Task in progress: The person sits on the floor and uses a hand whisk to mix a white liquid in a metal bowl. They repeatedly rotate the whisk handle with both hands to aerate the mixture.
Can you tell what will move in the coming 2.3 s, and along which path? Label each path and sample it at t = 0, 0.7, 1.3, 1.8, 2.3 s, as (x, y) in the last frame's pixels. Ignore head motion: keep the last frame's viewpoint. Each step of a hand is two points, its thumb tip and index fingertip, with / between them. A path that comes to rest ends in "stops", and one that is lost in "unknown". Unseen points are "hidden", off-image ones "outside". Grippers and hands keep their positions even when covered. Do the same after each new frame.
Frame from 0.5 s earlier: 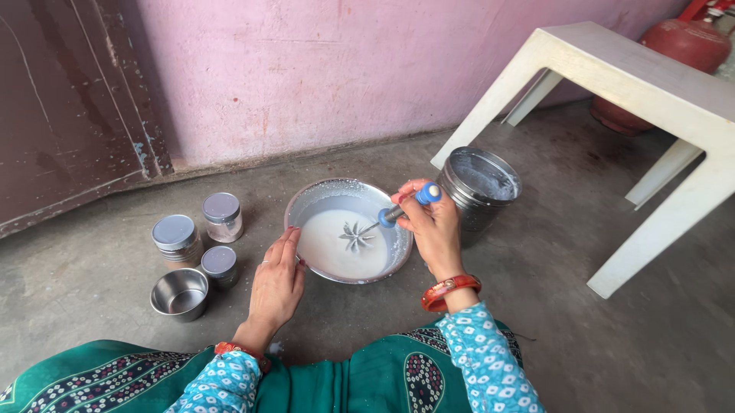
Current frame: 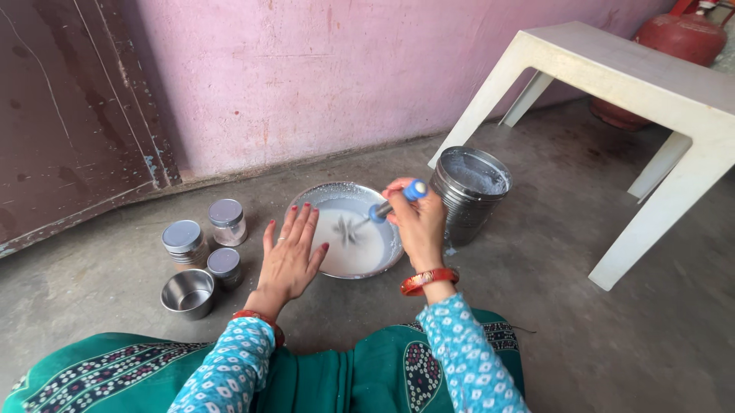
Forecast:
hand whisk with blue and steel handle: (378, 213) (386, 223) (389, 216) (386, 227) (398, 193)
left hand: (325, 245)/(314, 209) (331, 246)/(322, 210) (310, 265)/(308, 230) (312, 266)/(312, 233) (317, 258)/(315, 225)
right hand: (394, 189)/(391, 188) (395, 198)/(390, 196) (402, 189)/(397, 185) (396, 192)/(390, 191) (421, 177)/(418, 169)

